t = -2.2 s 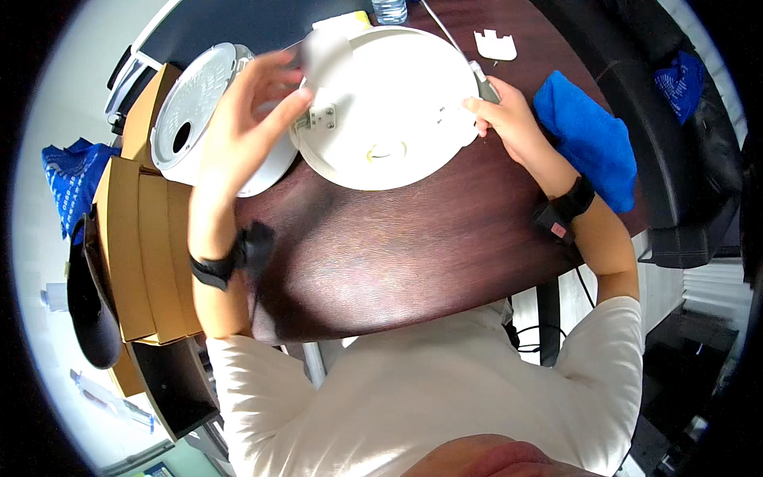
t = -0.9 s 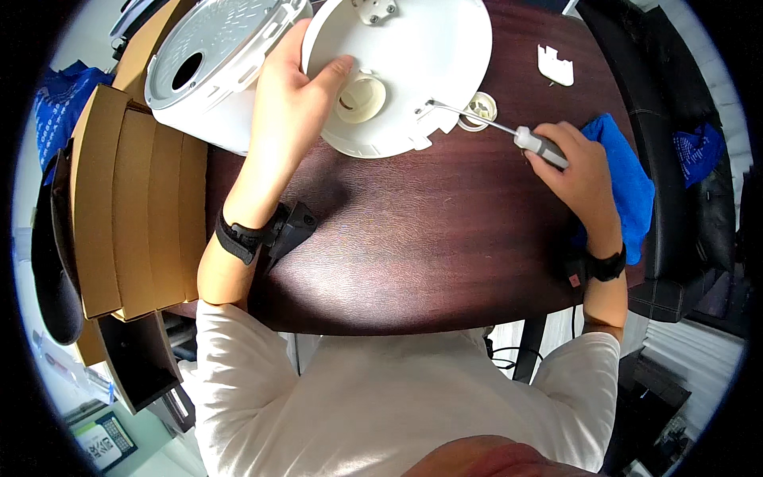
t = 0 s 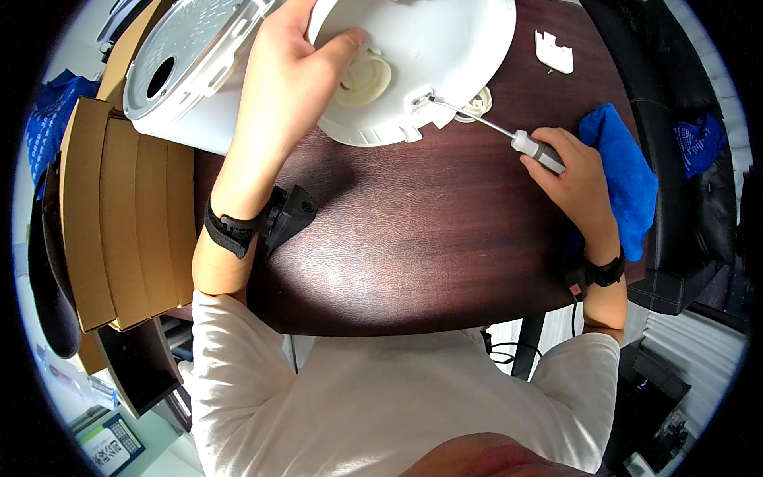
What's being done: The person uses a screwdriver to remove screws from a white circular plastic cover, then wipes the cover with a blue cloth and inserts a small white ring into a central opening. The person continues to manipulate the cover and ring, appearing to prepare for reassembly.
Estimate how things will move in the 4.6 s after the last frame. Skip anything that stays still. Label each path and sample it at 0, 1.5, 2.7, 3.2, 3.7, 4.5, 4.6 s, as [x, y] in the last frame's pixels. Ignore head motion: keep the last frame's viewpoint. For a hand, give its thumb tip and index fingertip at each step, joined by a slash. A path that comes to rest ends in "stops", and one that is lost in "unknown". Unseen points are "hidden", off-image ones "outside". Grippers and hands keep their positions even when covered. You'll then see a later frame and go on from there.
white round plastic cover: [417, 50] [420, 49] [414, 49] [413, 50] [412, 55] [412, 53] [411, 72]
gray and white screwdriver: [514, 137] [512, 139] [499, 145] [498, 147] [494, 152] stops
right hand: [526, 158]/[532, 140] [519, 159]/[526, 145] [507, 169]/[515, 149] [505, 169]/[514, 151] [498, 173]/[503, 166] [506, 178]/[513, 167] [504, 176]/[510, 165]

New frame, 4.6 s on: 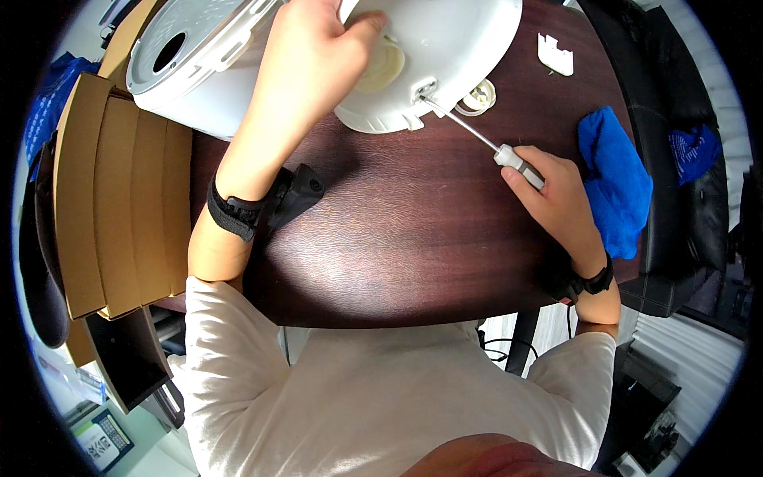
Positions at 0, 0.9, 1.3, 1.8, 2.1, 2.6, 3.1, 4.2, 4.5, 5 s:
white round plastic cover: [424, 62] [426, 29] [427, 31] [427, 29] [428, 28] [427, 28] [429, 32] [427, 29] stops
gray and white screwdriver: [498, 150] [497, 130] [495, 140] [503, 128] [503, 133] [503, 131] [495, 145] [502, 134] [496, 138] [510, 138]
left hand: [382, 18]/outside outside outside outside outside outside outside outside stops
right hand: [506, 171]/[512, 161] [502, 146]/[513, 147] [515, 136]/[494, 170] [513, 149]/[521, 132] [513, 150]/[520, 135] [515, 147]/[517, 141] [513, 147]/[497, 171] [510, 149]/[514, 143] [509, 147]/[500, 156] [517, 156]/[525, 142]

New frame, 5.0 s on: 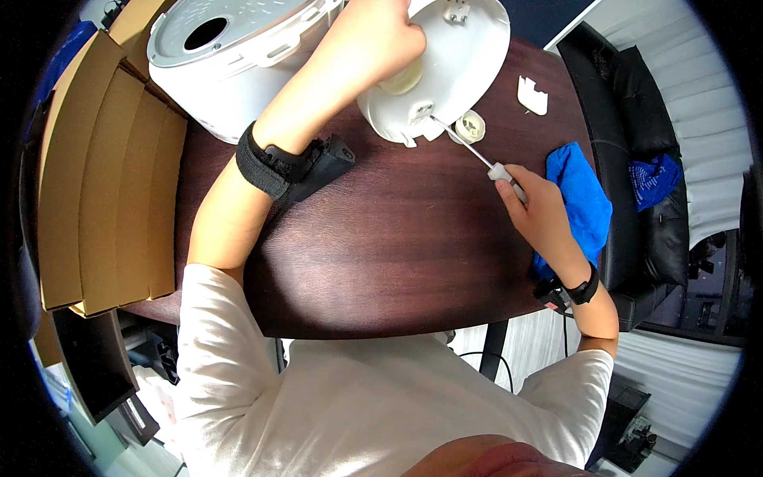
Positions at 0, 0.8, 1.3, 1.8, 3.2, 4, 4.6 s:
gray and white screwdriver: [491, 167] [485, 162] [490, 166] [484, 162] [466, 170] [493, 147] [490, 146]
left hand: [411, 19]/[424, 9] [420, 26]/[432, 14] [425, 34]/[431, 15] [421, 26]/[433, 15] stops
right hand: [497, 182]/[503, 170] [493, 173]/[490, 174] [498, 177]/[492, 181] [491, 178]/[492, 169] [475, 172]/[461, 195] [499, 164]/[508, 146] [496, 162]/[505, 146]

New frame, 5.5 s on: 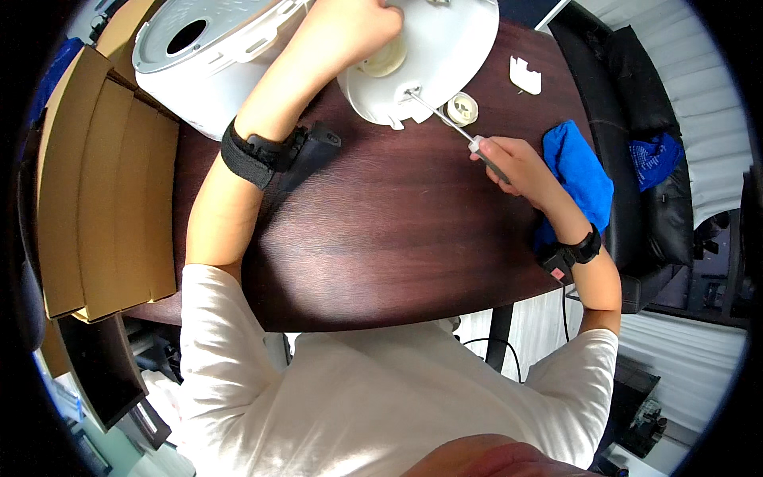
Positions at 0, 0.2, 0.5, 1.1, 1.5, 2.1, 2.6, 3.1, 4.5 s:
white round plastic cover: [421, 50] [425, 49] [418, 52] [412, 45] [424, 51] [418, 110] [496, 129] [522, 94] [380, 85]
gray and white screwdriver: [471, 140] [478, 135] [480, 127] [469, 122] [489, 134] [520, 63] [597, 117] [589, 168] [472, 174]
left hand: [393, 6]/outside [396, 7]/outside [390, 6]/outside [390, 2]/outside [396, 17]/outside [420, 58]/[430, 41] [455, 105]/[445, 77] [492, 93]/[488, 58] [385, 14]/[371, 10]
right hand: [481, 145]/[477, 160] [480, 149]/[489, 137] [482, 142]/[495, 129] [473, 134]/[485, 136] [490, 147]/[506, 143] [501, 86]/[503, 58] [566, 129]/[561, 129] [563, 162]/[549, 164] [484, 197]/[487, 172]

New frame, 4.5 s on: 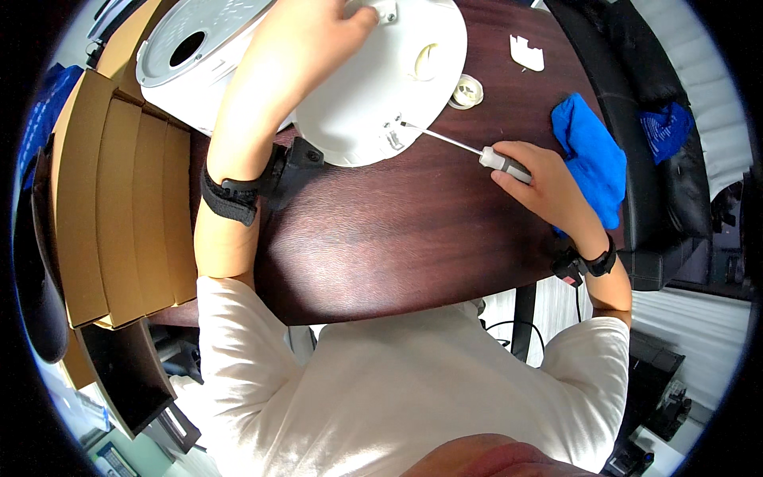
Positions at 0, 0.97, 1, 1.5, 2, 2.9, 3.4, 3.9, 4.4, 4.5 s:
white round plastic cover: [379, 74] [384, 79] [385, 79] [406, 101] [403, 94] [371, 70] stops
gray and white screwdriver: [482, 154] [477, 153] [478, 153] [483, 156] [463, 163] [466, 141] [465, 139] [470, 122] [464, 139] [460, 145]
left hand: [374, 5]/[360, 3] [373, 7]/[367, 4] [374, 8]/[369, 4] [445, 32]/[453, 3] [421, 22]/[447, 6] outside outside outside stops
right hand: [496, 176]/[496, 151] [489, 174]/[488, 152] [490, 174]/[490, 152] [495, 176]/[499, 159] [478, 171]/[468, 190] [478, 163]/[482, 142] [477, 159]/[481, 137] [486, 139]/[488, 118] [476, 151]/[475, 150] [472, 156]/[467, 165]

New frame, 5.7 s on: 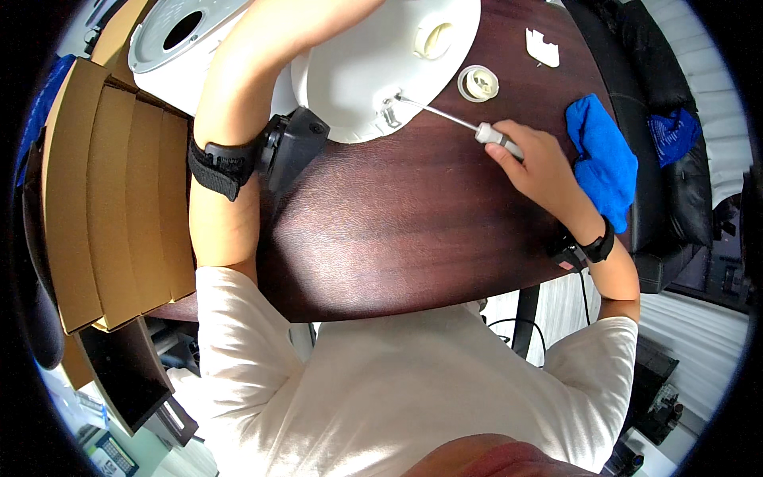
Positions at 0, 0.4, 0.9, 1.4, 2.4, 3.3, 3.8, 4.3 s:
gray and white screwdriver: [477, 129] [464, 153] [479, 125] [484, 119] [486, 116] [466, 141] [457, 152] [482, 118]
right hand: [486, 150]/[492, 137] [479, 158]/[468, 181] [493, 148]/[500, 125] [499, 139]/[505, 118] [504, 135]/[508, 114] [471, 157]/[474, 160] [471, 154]/[460, 181] [495, 138]/[502, 115]

